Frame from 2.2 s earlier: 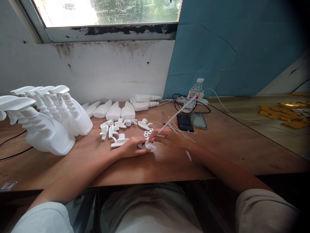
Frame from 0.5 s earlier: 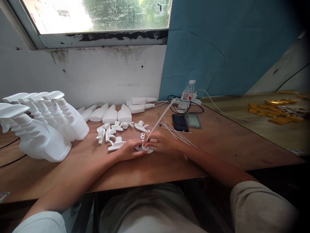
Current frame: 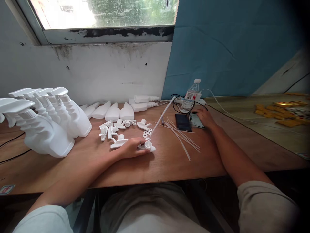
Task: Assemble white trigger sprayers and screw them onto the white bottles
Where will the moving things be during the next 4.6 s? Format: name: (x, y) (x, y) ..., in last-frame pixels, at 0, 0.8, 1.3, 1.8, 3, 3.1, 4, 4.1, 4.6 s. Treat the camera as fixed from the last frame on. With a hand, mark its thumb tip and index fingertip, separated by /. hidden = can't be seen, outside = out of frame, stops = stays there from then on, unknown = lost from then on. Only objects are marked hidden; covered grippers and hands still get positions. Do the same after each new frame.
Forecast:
white trigger sprayer head: (148, 147) (148, 147) (148, 147) (148, 147) (179, 110) (182, 108) (227, 87) (222, 88) (251, 81)
thin plastic dip tube: (160, 118) (161, 119) (161, 118) (161, 118) (180, 95) (182, 92) (180, 94) (179, 95) (189, 91)
white plastic bottle: (145, 99) (145, 99) (145, 99) (145, 99) (145, 99) (149, 98) (139, 100) (143, 99) (137, 103)
left hand: (149, 152)/(147, 148) (149, 152)/(148, 147) (149, 152)/(147, 147) (149, 151)/(147, 148) (146, 102)/(146, 98) (146, 102)/(145, 98) (122, 110)/(124, 101) (124, 111)/(127, 101) (120, 114)/(122, 104)
right hand: (198, 113)/(193, 111) (200, 113)/(196, 115) (198, 112)/(197, 115) (196, 112)/(195, 112) (178, 112)/(177, 105) (180, 111)/(179, 104) (218, 88)/(212, 89) (212, 89)/(208, 90) (242, 83)/(235, 83)

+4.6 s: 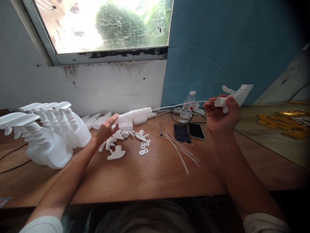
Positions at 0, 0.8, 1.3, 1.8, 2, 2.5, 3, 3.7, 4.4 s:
white trigger sprayer head: (236, 96) (185, 104) (160, 119) (142, 119) (139, 117) (140, 121) (140, 121) stops
white plastic bottle: (132, 116) (158, 140) (155, 155) hidden hidden hidden hidden hidden hidden
left hand: (118, 125)/(119, 116) (143, 151)/(146, 142) (141, 166)/(144, 157) (144, 121)/(143, 111) (138, 118)/(136, 114) (138, 123)/(130, 121) (137, 124)/(129, 121) (136, 126)/(126, 122) (138, 126)/(126, 124)
right hand: (229, 98)/(222, 98) (179, 118)/(173, 115) (157, 130)/(153, 128) (140, 130)/(134, 130) (145, 128)/(135, 127) (142, 130)/(135, 131) (143, 130)/(136, 135) (143, 134)/(135, 137) (143, 134)/(134, 135)

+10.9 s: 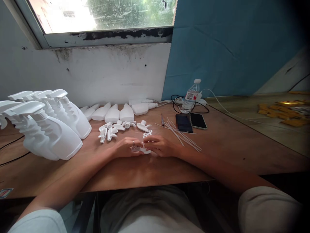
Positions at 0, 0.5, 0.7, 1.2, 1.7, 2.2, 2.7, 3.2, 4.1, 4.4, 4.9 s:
thin plastic dip tube: (180, 138) (180, 138) (184, 146) (185, 140) (177, 125) (165, 114) (164, 110) (155, 116) (149, 119) (148, 124) (146, 120)
left hand: (142, 153)/(143, 148) (143, 154)/(145, 146) (143, 154)/(144, 146) (146, 158)/(148, 147) (147, 159)/(147, 152) (147, 159)/(147, 152) (148, 159)/(147, 151) (148, 159)/(151, 148) unknown
right hand: (149, 148)/(145, 148) (163, 126)/(167, 129) (174, 136)/(183, 136) (174, 137)/(181, 137) (171, 122)/(177, 124) (163, 121)/(167, 119) (156, 128)/(154, 133) (149, 141)/(150, 146) (146, 143)/(153, 148) (146, 145)/(152, 150) (146, 147)/(148, 149)

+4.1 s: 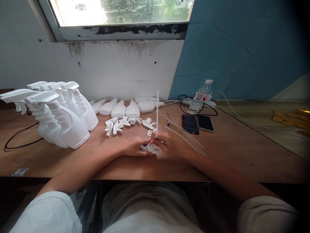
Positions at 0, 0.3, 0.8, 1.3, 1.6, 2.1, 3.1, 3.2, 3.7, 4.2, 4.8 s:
white trigger sprayer head: (152, 149) (152, 149) (151, 148) (150, 147) (152, 145) (154, 145) (306, 54) (286, 55) (221, 67) (156, 107) (153, 98)
thin plastic dip tube: (157, 115) (156, 120) (154, 117) (156, 115) (160, 118) (163, 121) (204, 80) (196, 84) (174, 97) hidden hidden
white plastic bottle: (148, 106) (148, 106) (148, 106) (148, 106) (150, 106) (153, 91) (137, 114) (138, 116) (146, 133) (147, 142) (148, 137)
right hand: (152, 140)/(158, 145) (152, 141)/(156, 146) (152, 143)/(152, 145) (151, 138)/(153, 141) (154, 135)/(159, 140) (165, 139)/(154, 138) (262, 73)/(280, 49) (242, 75)/(259, 53) (192, 79)/(180, 81) (149, 119)/(145, 116) (145, 117)/(145, 110)

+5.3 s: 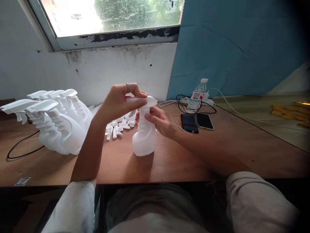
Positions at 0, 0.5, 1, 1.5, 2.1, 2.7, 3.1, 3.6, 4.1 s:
white trigger sprayer head: (145, 103) (146, 103) (146, 105) (146, 105) (146, 104) (151, 105) (149, 106) (113, 89) (79, 83)
white plastic bottle: (144, 137) (145, 138) (145, 138) (145, 140) (145, 139) (151, 140) (149, 140) (129, 125) (92, 114)
left hand: (145, 102)/(142, 101) (145, 104)/(141, 103) (147, 105)/(141, 104) (146, 105)/(140, 104) (146, 102)/(142, 102) (87, 72)/(88, 74) (126, 88)/(128, 92) (113, 86)/(111, 89) (84, 81)/(79, 87)
right hand: (143, 116)/(141, 113) (145, 115)/(139, 109) (143, 115)/(140, 113) (145, 116)/(141, 115) (140, 119)/(139, 117) (144, 121)/(141, 119) (141, 121)/(136, 118) (142, 118)/(137, 111) (151, 106)/(148, 109)

